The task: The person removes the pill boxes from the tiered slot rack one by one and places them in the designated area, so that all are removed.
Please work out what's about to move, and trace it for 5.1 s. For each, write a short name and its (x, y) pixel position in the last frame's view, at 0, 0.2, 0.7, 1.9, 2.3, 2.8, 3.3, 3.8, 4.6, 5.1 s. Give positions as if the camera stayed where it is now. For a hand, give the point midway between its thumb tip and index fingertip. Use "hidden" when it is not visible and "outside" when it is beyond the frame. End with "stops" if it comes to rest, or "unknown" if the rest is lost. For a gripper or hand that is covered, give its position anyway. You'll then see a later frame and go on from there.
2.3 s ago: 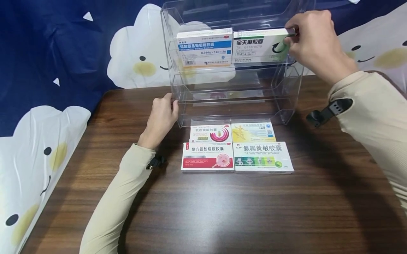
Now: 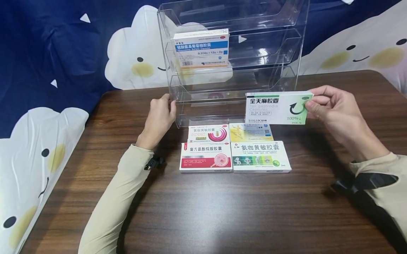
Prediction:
white and green pill box: (278, 108) (278, 114) (282, 127) (275, 174) (269, 184) (266, 188) stops
right hand: (310, 101) (309, 106) (314, 119) (304, 164) (298, 173) (290, 183) (274, 199) (273, 197) (262, 75) (243, 47)

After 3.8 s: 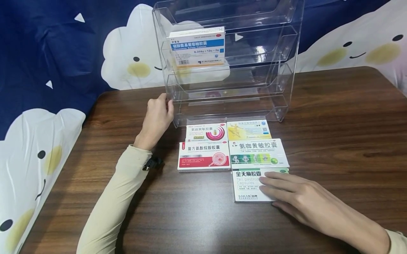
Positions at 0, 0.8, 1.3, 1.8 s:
right hand: (271, 195) (259, 73) (239, 45) (227, 39)

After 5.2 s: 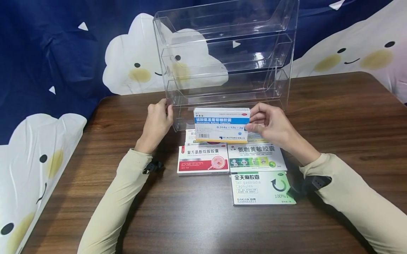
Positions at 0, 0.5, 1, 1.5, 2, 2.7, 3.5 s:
white and blue pill box with orange stripe: (221, 126) (222, 135) (221, 140) (208, 159) (202, 178) (203, 195) (204, 192)
right hand: (251, 123) (253, 131) (251, 138) (239, 154) (229, 167) (224, 183) (211, 205)

